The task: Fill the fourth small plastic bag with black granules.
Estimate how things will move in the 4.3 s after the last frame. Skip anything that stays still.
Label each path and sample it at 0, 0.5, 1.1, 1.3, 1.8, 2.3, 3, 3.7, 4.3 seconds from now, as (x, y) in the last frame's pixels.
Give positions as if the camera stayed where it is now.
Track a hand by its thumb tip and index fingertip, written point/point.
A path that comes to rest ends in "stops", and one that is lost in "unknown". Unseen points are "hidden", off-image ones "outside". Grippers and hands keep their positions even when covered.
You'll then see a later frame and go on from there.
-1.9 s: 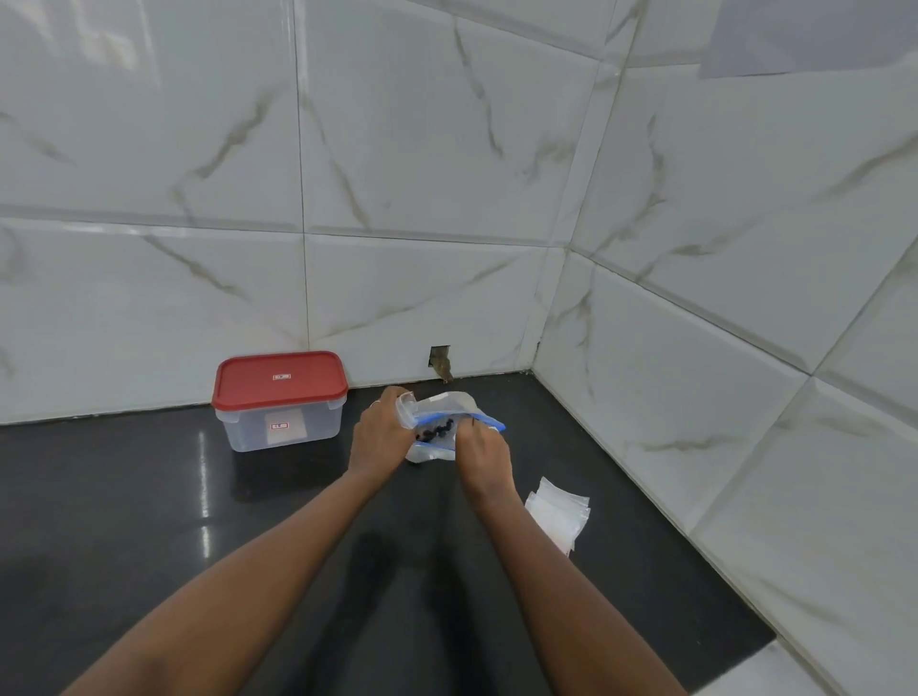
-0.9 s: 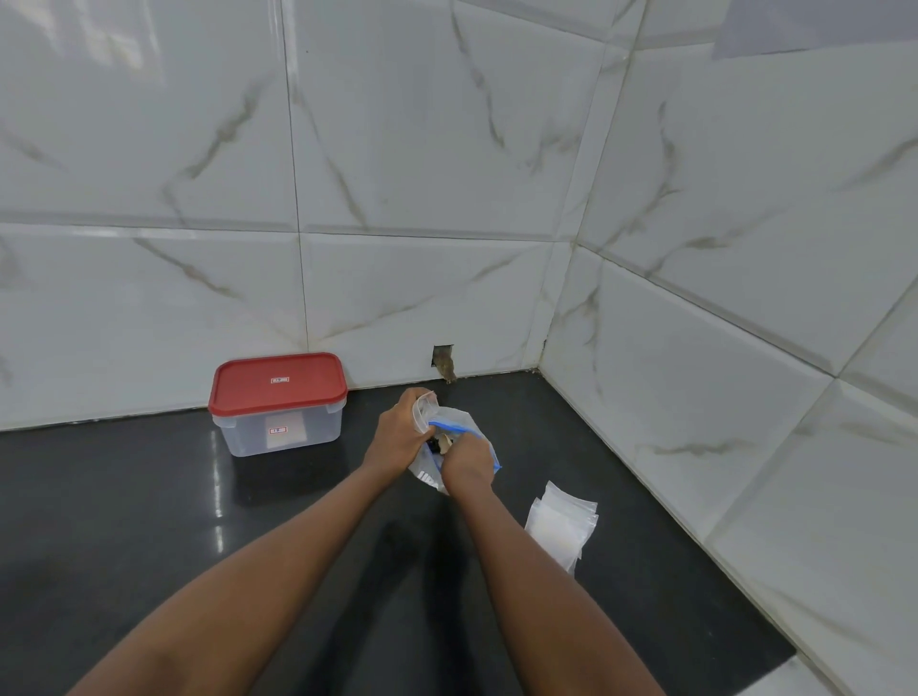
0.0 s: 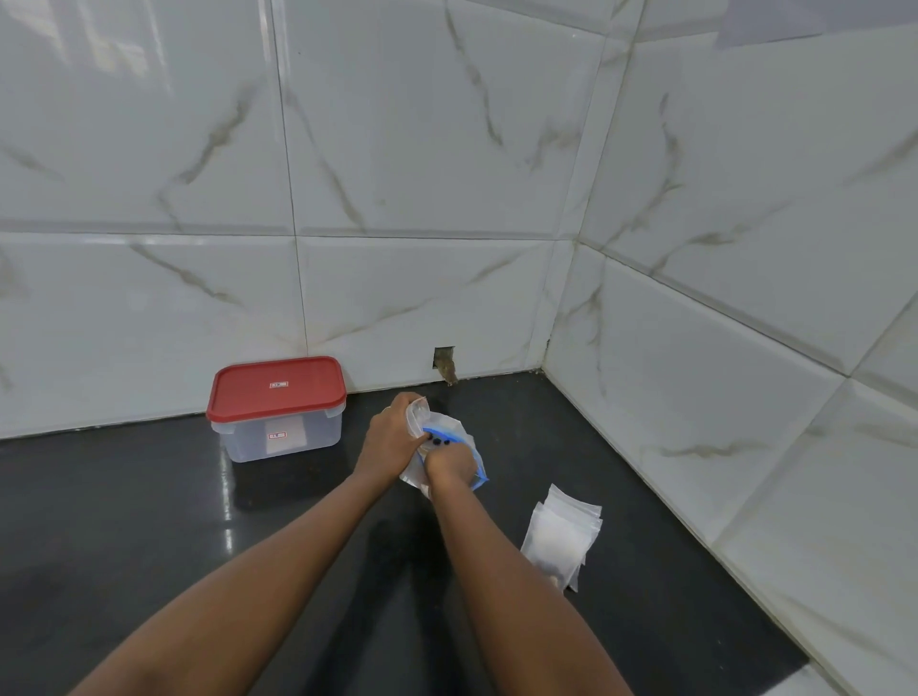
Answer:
large clear zip bag with blue seal: (448, 448) (450, 449) (464, 460) (473, 458) (476, 454) (485, 465) (472, 462) stops
small wooden spoon: (444, 446) (443, 445) (478, 458) (496, 463) (534, 464) (505, 429) (468, 422) (500, 460) (480, 451)
small plastic bag of black granules: (417, 416) (428, 410) (444, 416) (450, 417) (452, 416) (456, 430) (450, 430) (448, 423) (452, 430)
left hand: (428, 430)/(421, 401) (432, 423)/(424, 397) (463, 433)/(442, 404) (469, 433)/(447, 407) (472, 431)/(449, 404) (476, 450)/(453, 413) (472, 444)/(445, 405) (463, 432)/(449, 407) (460, 445)/(461, 416)
right hand: (437, 445)/(436, 447) (474, 443)/(478, 440) (508, 446)/(508, 446) (533, 452)/(533, 453) (595, 474)/(580, 473) (568, 431)/(555, 434) (496, 414)/(488, 418) (536, 441)/(527, 451) (516, 453)/(507, 445)

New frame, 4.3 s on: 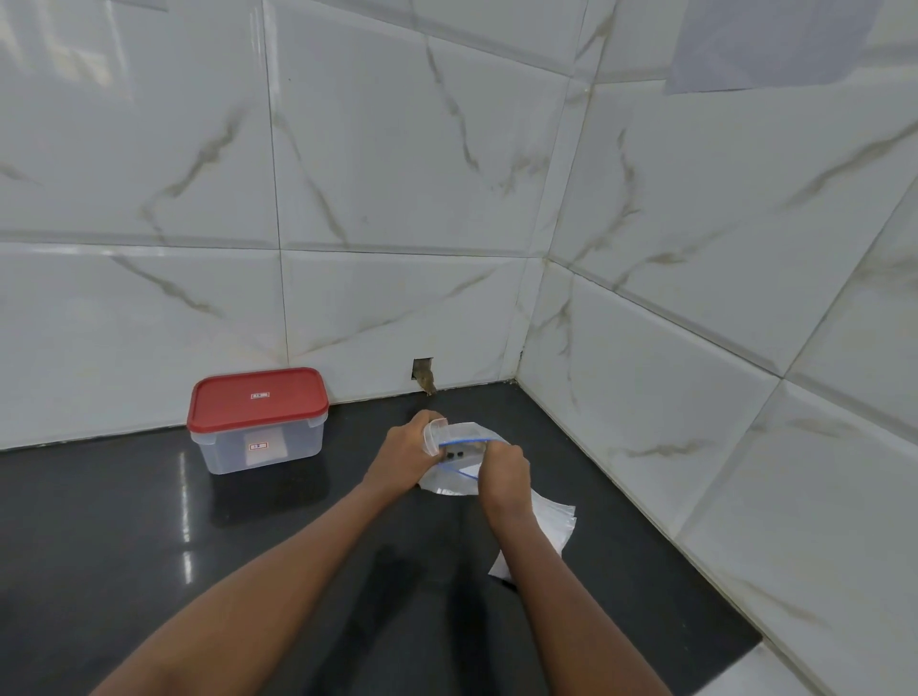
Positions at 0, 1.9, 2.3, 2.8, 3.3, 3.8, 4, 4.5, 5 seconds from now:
large clear zip bag with blue seal: (458, 461) (434, 425) (424, 436) (405, 448) (448, 450) (449, 451) (442, 451) (446, 462) (448, 462)
small wooden spoon: (462, 455) hidden hidden hidden (475, 458) (487, 445) (500, 443) (466, 408) (444, 409)
small plastic bag of black granules: (435, 435) (499, 466) (499, 479) (464, 434) (435, 406) (427, 402) (416, 400) (427, 422) (425, 426)
left hand: (443, 449)/(443, 421) (487, 460)/(500, 438) (486, 470)/(498, 449) (455, 437)/(459, 415) (447, 421)/(430, 394) (441, 420)/(420, 387) (435, 419)/(411, 391) (447, 439)/(423, 405) (445, 441)/(418, 404)

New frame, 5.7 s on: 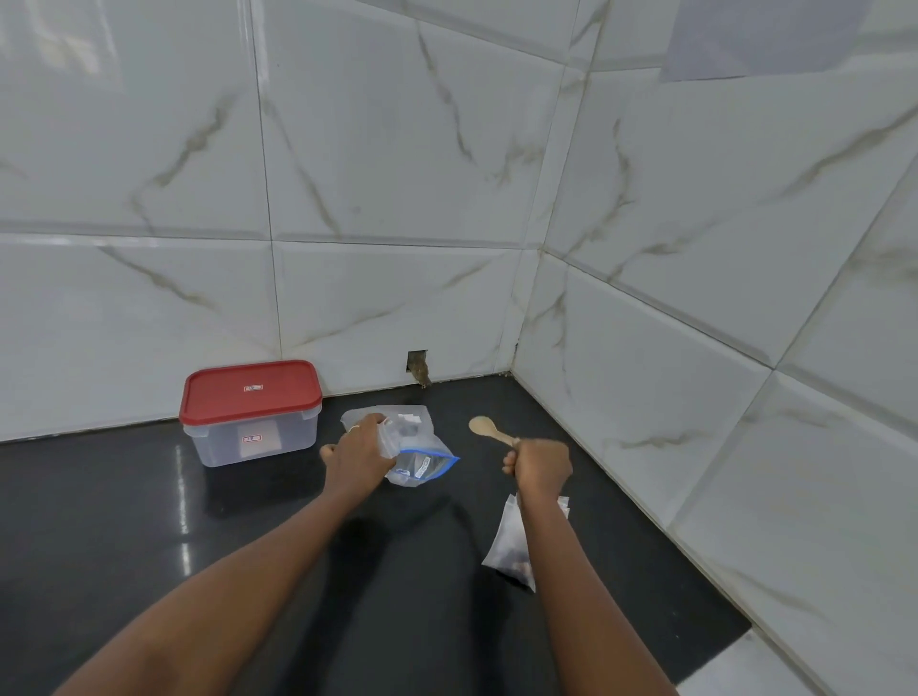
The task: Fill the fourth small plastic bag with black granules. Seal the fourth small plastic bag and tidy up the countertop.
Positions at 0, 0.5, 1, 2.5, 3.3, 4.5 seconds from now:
small wooden spoon: (492, 432) (467, 468) (456, 485) stops
small plastic bag of black granules: (393, 433) (371, 431) (438, 451) (547, 499) (556, 542) (531, 536)
left hand: (394, 451)/(384, 416) (387, 450)/(368, 413) (429, 435)/(433, 438) (515, 447)/(517, 454) (540, 478)/(537, 481) (458, 473)/(445, 493)
right hand: (524, 447)/(511, 446) (470, 502)/(466, 508) (474, 460)/(461, 479) (557, 460)/(551, 466) (553, 489)/(543, 493) (548, 525)/(561, 520)

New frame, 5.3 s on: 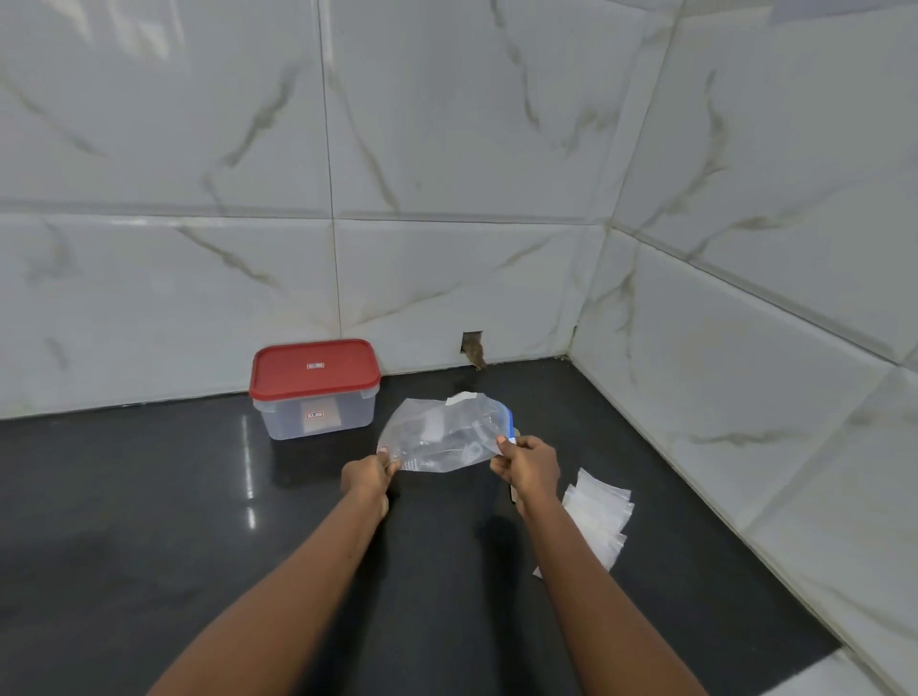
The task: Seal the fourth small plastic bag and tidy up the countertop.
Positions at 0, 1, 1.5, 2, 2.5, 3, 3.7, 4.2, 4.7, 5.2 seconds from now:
large clear zip bag with blue seal: (446, 433) (496, 401) (489, 373) (499, 365) (498, 369) (486, 390) (487, 376) (507, 395) (493, 428) (493, 438)
left hand: (390, 451)/(390, 460) (413, 354)/(416, 369) (416, 372)/(444, 400) (436, 399)/(441, 402) (442, 433)/(437, 417) (406, 384)/(417, 384) (415, 390)/(425, 386) (429, 425)/(440, 412) (432, 371)/(441, 369) (434, 360)/(441, 360)
right hand: (502, 439)/(505, 444) (574, 319)/(582, 339) (537, 372)/(540, 368) (544, 374)/(547, 377) (571, 369)/(579, 362) (552, 362)/(561, 356) (519, 386)/(530, 383) (564, 375)/(561, 369) (554, 407)/(543, 397) (541, 385)/(539, 381)

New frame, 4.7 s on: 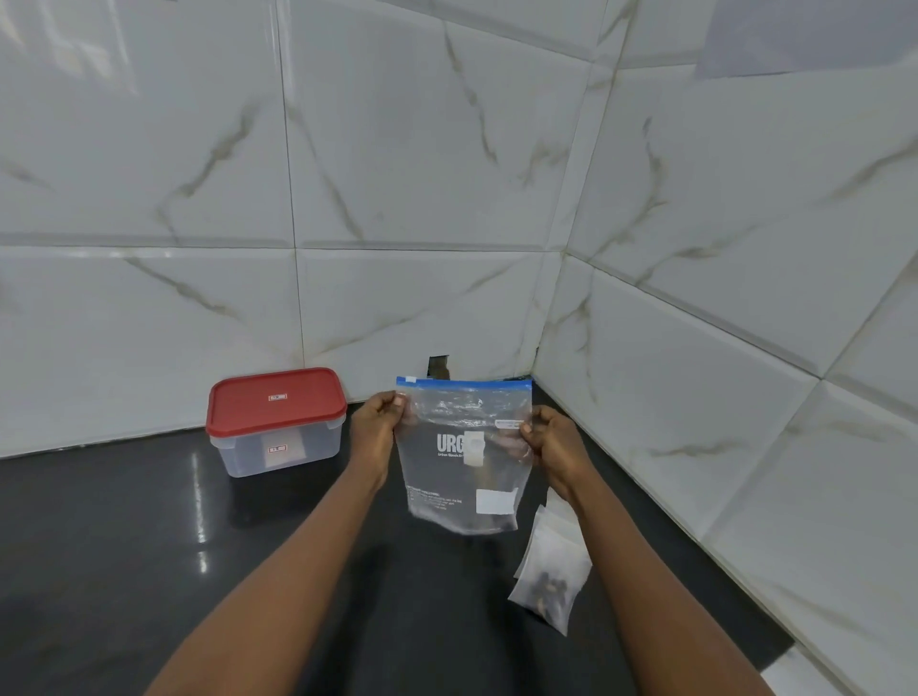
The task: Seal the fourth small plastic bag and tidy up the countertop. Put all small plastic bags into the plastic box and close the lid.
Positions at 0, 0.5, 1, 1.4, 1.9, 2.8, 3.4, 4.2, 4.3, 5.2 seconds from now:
large clear zip bag with blue seal: (463, 453) (464, 464) (468, 449) (472, 467) (464, 444) (455, 388) (451, 353) (436, 357) stops
clear plastic box: (280, 448) (280, 448) (280, 448) (280, 448) (280, 448) (280, 448) (280, 448) (280, 448) (280, 448) (386, 530)
red plastic lid: (275, 400) (275, 400) (275, 400) (275, 400) (275, 400) (275, 400) (275, 400) (275, 400) (275, 400) (385, 472)
left hand: (400, 398)/(409, 396) (402, 387)/(410, 387) (421, 372)/(422, 368) (439, 371)/(445, 365) (413, 365)/(422, 362) (397, 335)/(403, 330) (397, 316)/(400, 317) (286, 335)/(275, 318) (256, 359)/(234, 348) (322, 441)/(327, 450)
right hand: (522, 429)/(511, 420) (508, 409)/(506, 405) (511, 382)/(507, 381) (457, 370)/(450, 357) (487, 371)/(476, 376) (494, 390)/(500, 377) (496, 355)/(489, 356) (408, 372)/(403, 379) (362, 380)/(368, 400) (446, 454)/(446, 475)

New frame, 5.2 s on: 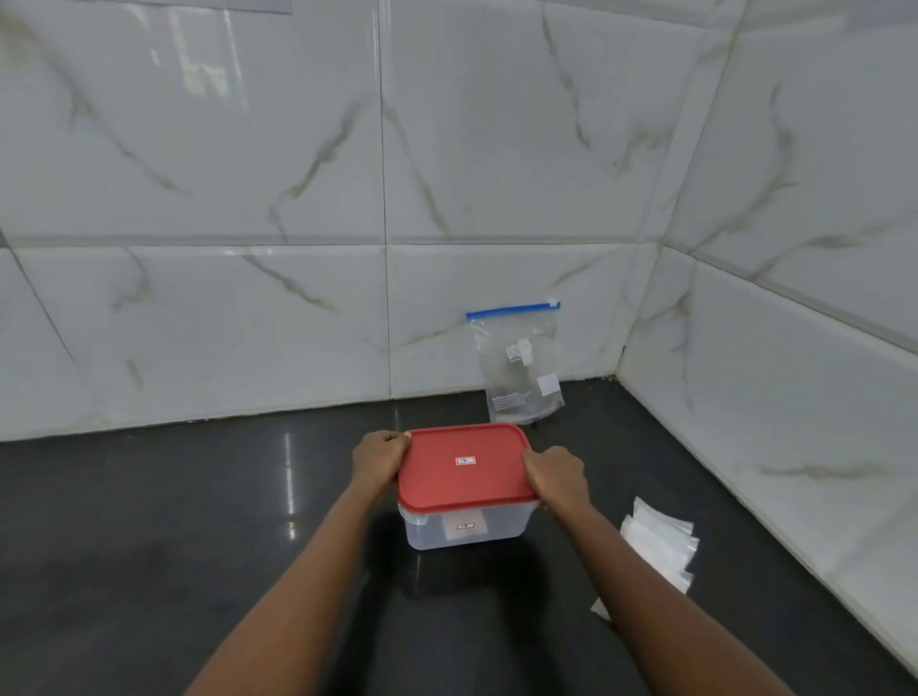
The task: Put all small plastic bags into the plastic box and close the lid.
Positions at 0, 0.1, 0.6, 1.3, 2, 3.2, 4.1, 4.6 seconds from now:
small plastic bag of black granules: (653, 560) (653, 560) (653, 560) (653, 560) (653, 560) (653, 560) (578, 465) (448, 469)
small plastic bag of black granules: hidden hidden hidden hidden hidden hidden (626, 468) (496, 455)
clear plastic box: (466, 522) (465, 526) (498, 516) (468, 489) stops
red plastic lid: (466, 465) (465, 468) (471, 463) (491, 382) (423, 376) (382, 443) stops
left hand: (407, 429)/(410, 438) (405, 424)/(413, 443) (444, 542)/(396, 440) (451, 540)/(414, 443) (383, 387)/(373, 374) (590, 410)/(603, 401) (570, 443)/(581, 443) (444, 434)/(454, 429)
right hand: (527, 452)/(527, 472) (530, 460)/(534, 467) (414, 530)/(448, 516) (513, 350)/(514, 366) (482, 352)/(477, 348) (666, 482)/(655, 479) (640, 447)/(621, 445) (503, 424)/(489, 423)

